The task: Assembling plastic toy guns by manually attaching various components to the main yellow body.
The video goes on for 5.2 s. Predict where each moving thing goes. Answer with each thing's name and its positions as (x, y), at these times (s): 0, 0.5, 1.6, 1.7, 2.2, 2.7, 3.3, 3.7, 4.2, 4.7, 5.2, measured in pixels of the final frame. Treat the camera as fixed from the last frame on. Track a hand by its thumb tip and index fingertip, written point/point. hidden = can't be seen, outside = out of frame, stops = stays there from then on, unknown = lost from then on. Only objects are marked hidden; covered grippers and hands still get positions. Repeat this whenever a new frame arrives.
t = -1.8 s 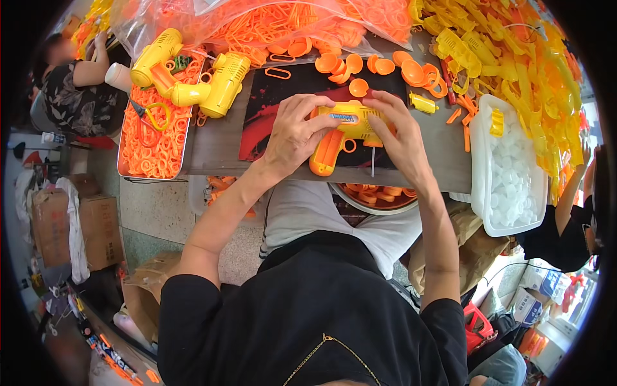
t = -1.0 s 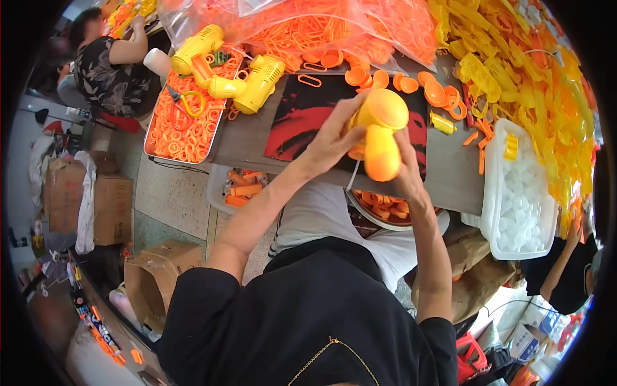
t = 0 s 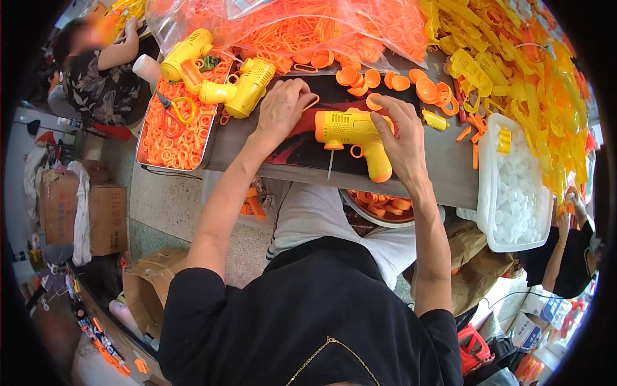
yellow toy gun: (357, 132) (358, 136) (351, 131) (350, 130) (351, 130) (352, 133) (373, 140) (372, 134) stops
orange oval loop: (310, 102) hidden hidden hidden hidden hidden hidden (374, 126) (371, 127) hidden hidden
blue label sticker: hidden hidden hidden hidden hidden hidden (386, 127) (400, 128) (394, 133) (370, 127) (369, 129)
left hand: (310, 100)/(304, 96) (345, 115)/(347, 107) (328, 72)/(325, 65) (282, 14)/(279, 9) outside outside (377, 120)/(370, 110) (371, 126)/(370, 111) (359, 133)/(360, 121) stops
right hand: (376, 118)/(376, 100) (364, 110)/(364, 105) (370, 127)/(371, 120) (367, 125)/(368, 120) (368, 125)/(369, 119) (375, 125)/(378, 115) (404, 134)/(400, 138) (415, 138)/(413, 140) (409, 133)/(410, 138) (385, 129)/(391, 128) (381, 133)/(377, 116)

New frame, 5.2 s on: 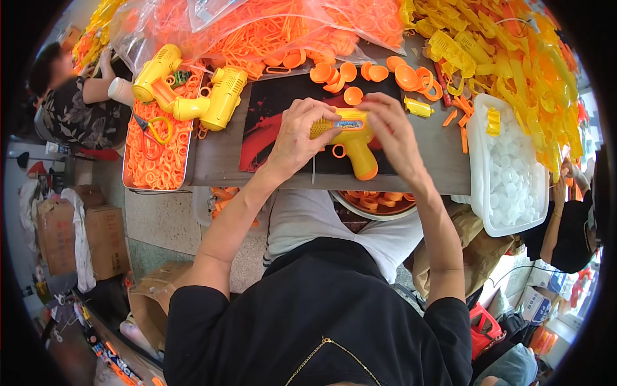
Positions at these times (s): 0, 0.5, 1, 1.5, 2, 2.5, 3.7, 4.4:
yellow toy gun: (348, 130) (343, 131) (467, 273) hidden hidden hidden hidden hidden
yellow toy gun: (222, 98) (222, 98) (211, 87) (218, 100) (253, 116) (270, 125) (367, 123) (381, 154)
blue label sticker: (348, 124) (339, 122) (471, 268) hidden hidden hidden hidden hidden
orange muzzle ring: hidden hidden hidden (424, 82) (421, 78) (391, 103) (389, 111) (402, 156)
left hand: (336, 131)/(334, 118) (332, 133)/(333, 120) (222, 97)/(203, 68) (220, 103)/(197, 70) (234, 102)/(260, 87) (284, 128)/(273, 86) (358, 146)/(367, 92) (362, 171)/(400, 130)
right hand: (360, 127)/(354, 110) (349, 127)/(349, 111) (470, 277)/(485, 263) (475, 261)/(481, 260) (431, 83)/(437, 75) (410, 113)/(409, 104) (397, 128)/(390, 89) (424, 113)/(390, 111)

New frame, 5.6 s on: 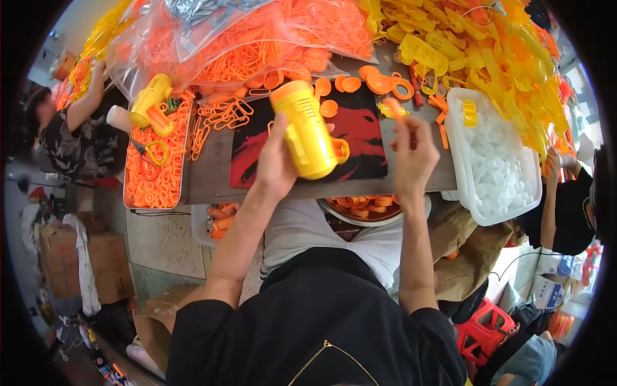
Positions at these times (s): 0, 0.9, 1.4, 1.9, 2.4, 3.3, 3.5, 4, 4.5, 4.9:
yellow toy gun: (308, 135) (320, 121) (314, 131) (314, 138) (313, 138) (337, 145) (349, 165) (346, 157) (284, 152) (307, 144)
orange muzzle ring: (290, 93) (303, 91) (284, 106) hidden hidden hidden hidden hidden hidden hidden
orange sight strip: (393, 108) (337, 141) (324, 146) hidden hidden hidden hidden hidden (258, 154) (278, 144)
large orange dome cap: hidden hidden hidden (377, 80) (376, 79) (354, 138) (370, 162) (366, 154) hidden hidden
small orange cap: (329, 108) (329, 108) (329, 108) (329, 108) (329, 108) (329, 108) (329, 108) (329, 108) (332, 114) (360, 121)
left hand: (277, 113)/(307, 106) (344, 129)/(302, 94) (302, 151)/(265, 106) (324, 158)/(297, 117) (327, 162)/(304, 114) (349, 166)/(342, 116) (351, 180)/(364, 139) (351, 175)/(357, 132) (293, 155)/(268, 122) (312, 146)/(290, 112)
right hand: (399, 125)/(400, 124) (346, 155)/(358, 123) (328, 150)/(337, 118) (368, 84)/(372, 80) (370, 83)/(374, 80) (363, 114)/(355, 118) (366, 115)/(354, 119) (342, 117)/(337, 123) (336, 110)/(335, 109) (362, 119)/(350, 108)

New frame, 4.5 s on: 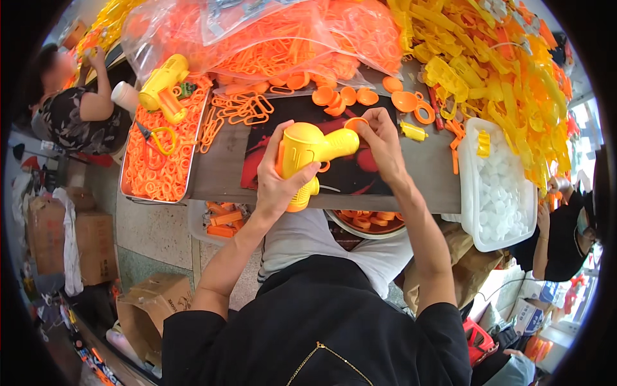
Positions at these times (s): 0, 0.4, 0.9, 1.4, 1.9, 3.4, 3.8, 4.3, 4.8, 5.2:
yellow toy gun: (307, 159) (329, 154) (346, 171) (348, 174) (354, 177) (283, 176) (313, 152) (350, 148) (340, 148) (360, 147)
orange muzzle ring: hidden hidden hidden hidden hidden (263, 137) (302, 110) (353, 116) (341, 123) (383, 136)
orange sight strip: (280, 157) (302, 150) (322, 168) (321, 166) (330, 172) hidden hidden hidden hidden hidden
small orange cap: (356, 125) (387, 139) (403, 172) (411, 175) (415, 180) (342, 193) (374, 175) (358, 184) (344, 192) (334, 198)
small orange ring: hidden hidden hidden hidden hidden hidden (374, 120) (371, 140) hidden hidden
left hand: (316, 164)/(293, 124) (337, 157)/(317, 118) (358, 192)/(346, 132) (361, 186)/(346, 129) (365, 192)/(353, 136) (283, 172)/(272, 142) (325, 144)/(309, 118) (359, 149)/(340, 108) (365, 146)/(335, 107) (383, 158)/(377, 102)
right hand: (361, 122)/(359, 120) (390, 138)/(378, 124) (416, 118)/(376, 125) (425, 117)/(377, 120) (416, 123)/(371, 134) (343, 45)/(343, 49) (381, 127)/(372, 107) (366, 151)/(374, 129) (360, 153)/(355, 132) (398, 136)/(375, 121)

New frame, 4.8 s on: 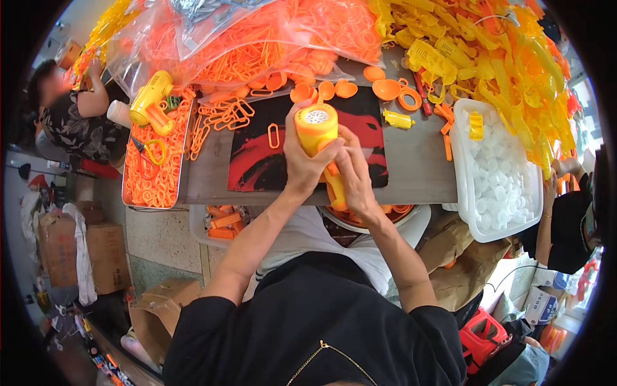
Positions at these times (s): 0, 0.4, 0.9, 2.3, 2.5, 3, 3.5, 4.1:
yellow toy gun: (320, 143) (342, 140) (320, 147) (307, 156) (308, 156) (305, 156) (320, 151) (320, 151)
orange muzzle ring: (316, 118) (363, 127) (353, 134) hidden hidden hidden (355, 140) (355, 140)
small orange cap: (326, 187) (317, 193) (308, 198) stops
orange oval loop: (274, 136) (274, 136) (265, 129) hidden hidden hidden (311, 147) (311, 147)
blue label sticker: hidden hidden hidden hidden hidden hidden (349, 118) (352, 96)
left hand: (342, 138)/(308, 102) (365, 149)/(352, 92) (263, 142)/(260, 139) (229, 40)/(231, 31) (217, 35)/(223, 28) (224, 25)/(227, 15) (345, 120)/(339, 117) (352, 95)/(348, 94)
right hand: (337, 146)/(333, 125) (377, 124)/(356, 112) (345, 141)/(362, 118) (311, 140)/(316, 133) (311, 142)/(316, 135) (308, 144)/(313, 136) (361, 110)/(361, 107) (359, 107)/(361, 106)

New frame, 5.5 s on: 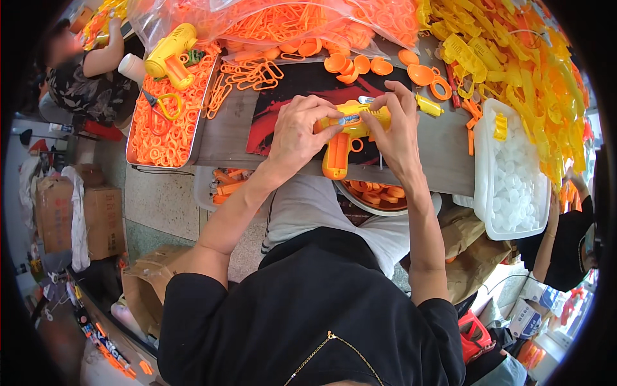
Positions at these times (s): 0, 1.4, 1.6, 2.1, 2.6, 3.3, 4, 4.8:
small orange cap: (335, 175) (331, 175) (332, 176) (334, 178) (334, 180) (380, 165) (365, 175) hidden
small orange ring: hidden hidden hidden hidden (379, 145) (350, 142) (318, 140) (317, 146)
left hand: (336, 130)/(338, 115) (331, 135)/(341, 125) (331, 135)/(342, 126) (332, 137)/(341, 127) (330, 140)/(341, 130) (337, 132)/(343, 91) (325, 108)/(326, 102) (341, 123)/(333, 108)
right hand: (366, 116)/(370, 111) (372, 128)/(361, 115) (369, 125)/(361, 117) (358, 118)/(359, 117) (354, 123)/(355, 106) (387, 99)/(368, 82) (344, 107)/(346, 90) (373, 112)/(376, 110)

